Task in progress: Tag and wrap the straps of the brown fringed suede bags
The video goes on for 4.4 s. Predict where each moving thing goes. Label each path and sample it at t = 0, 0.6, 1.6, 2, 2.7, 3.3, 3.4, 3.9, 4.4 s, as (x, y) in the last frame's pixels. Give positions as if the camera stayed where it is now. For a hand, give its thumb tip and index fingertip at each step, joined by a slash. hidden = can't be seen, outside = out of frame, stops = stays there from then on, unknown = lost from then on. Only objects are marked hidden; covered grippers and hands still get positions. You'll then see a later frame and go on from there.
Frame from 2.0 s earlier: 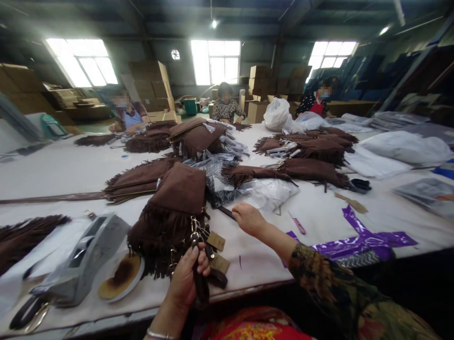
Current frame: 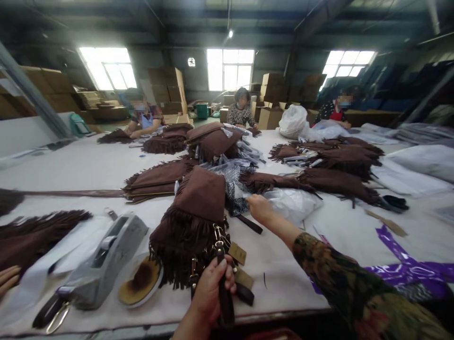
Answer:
brown fringed suede bag: (199, 205) (198, 204) (199, 216) (199, 217) (200, 222) (200, 222) (200, 220) (200, 219) (201, 209)
clear plastic sleeve: hidden hidden (260, 266) (243, 283) (256, 300) (252, 307) (252, 307) (249, 304) (253, 322)
left hand: (226, 261)/(229, 259) (227, 260)/(230, 259) (230, 266)/(231, 253) (242, 273)/(235, 266) (230, 276)/(235, 273) (236, 275)/(234, 269) (237, 276)/(236, 271) (244, 281)/(241, 282) (217, 225)/(226, 230)
right hand: (250, 203)/(248, 204) (250, 195)/(251, 195) (259, 264)/(252, 257) (244, 267)/(237, 259) (255, 294)/(259, 293) (255, 303)/(257, 300) (254, 302)/(256, 299) (243, 295)/(243, 290) (249, 309)/(251, 311)

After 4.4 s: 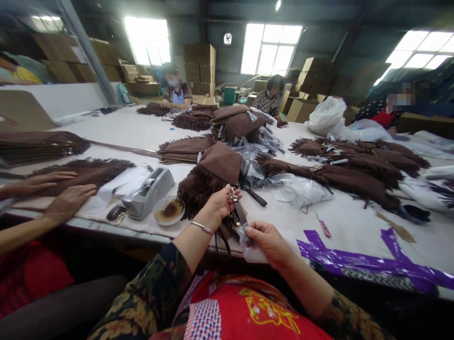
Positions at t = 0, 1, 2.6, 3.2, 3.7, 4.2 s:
clear plastic sleeve: (245, 239) (238, 219) (224, 220) (224, 223) (220, 230) (219, 229)
left hand: (229, 185)/(236, 190) (232, 180)/(231, 184) (234, 195)/(233, 198) (233, 191)/(234, 194) (232, 193)/(233, 198) (233, 198)/(232, 203)
right hand: (245, 229)/(245, 235) (229, 184)/(231, 188) (231, 173)/(233, 176) (234, 174)/(236, 176) (232, 193)/(230, 195) (229, 195)/(225, 198)

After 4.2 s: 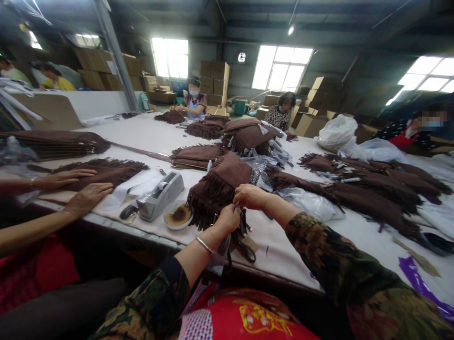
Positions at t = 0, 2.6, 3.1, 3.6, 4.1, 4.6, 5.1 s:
grey tape dispenser: (160, 195) (151, 199) (197, 211) (257, 228) (338, 250) (329, 233) (329, 233)
clear plastic sleeve: (227, 238) hidden (212, 250) (221, 234) (227, 234) stops
right hand: (239, 205)/(234, 207) (167, 183)/(169, 182) unknown

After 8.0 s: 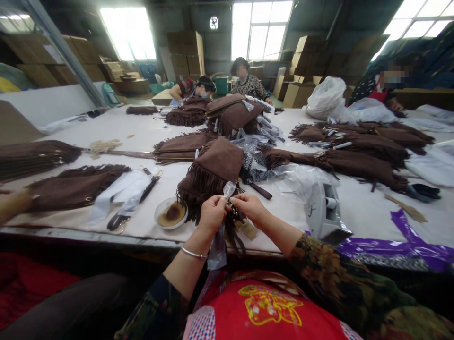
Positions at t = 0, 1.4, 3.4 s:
clear plastic sleeve: (220, 236) (238, 239) (255, 230)
left hand: (226, 197)/(229, 202) (235, 204)/(237, 201) (231, 187)/(232, 189)
right hand: (231, 198)/(231, 202) (232, 200)/(238, 210) (240, 196)/(237, 199)

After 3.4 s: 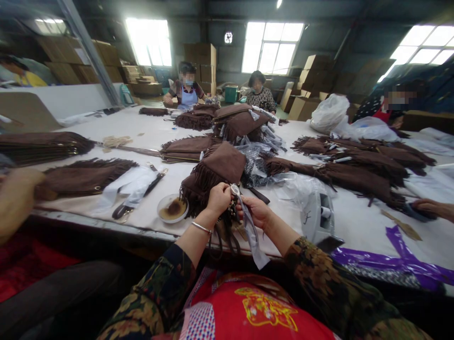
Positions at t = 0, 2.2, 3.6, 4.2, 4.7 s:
brown fringed suede bag: (221, 170) (223, 170) (231, 168) (231, 177) (231, 177)
clear plastic sleeve: (250, 231) (249, 231) (222, 211) stops
left hand: (231, 189)/(232, 191) (239, 191)/(239, 199) unknown
right hand: (238, 197)/(236, 200) (239, 196)/(240, 206) (245, 191)/(243, 195) (253, 217)/(250, 223) (252, 220)/(251, 223)

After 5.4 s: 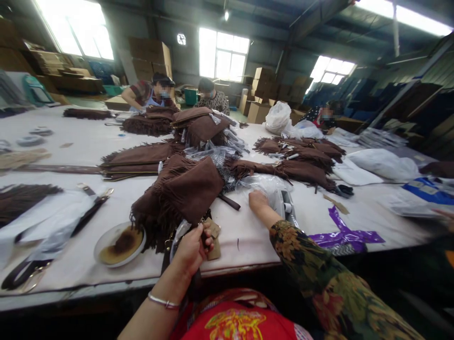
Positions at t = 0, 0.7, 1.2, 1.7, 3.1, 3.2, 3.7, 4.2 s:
clear plastic sleeve: hidden (219, 241) (228, 244) (229, 259) (213, 239) (212, 241) (213, 244) (210, 246)
left hand: (205, 226)/(209, 226) (219, 231)/(216, 233) (208, 230)/(213, 232) (213, 227)/(210, 234) (216, 235)/(209, 234) (210, 234)/(208, 236) (208, 234)/(208, 241) (205, 233)/(208, 237)

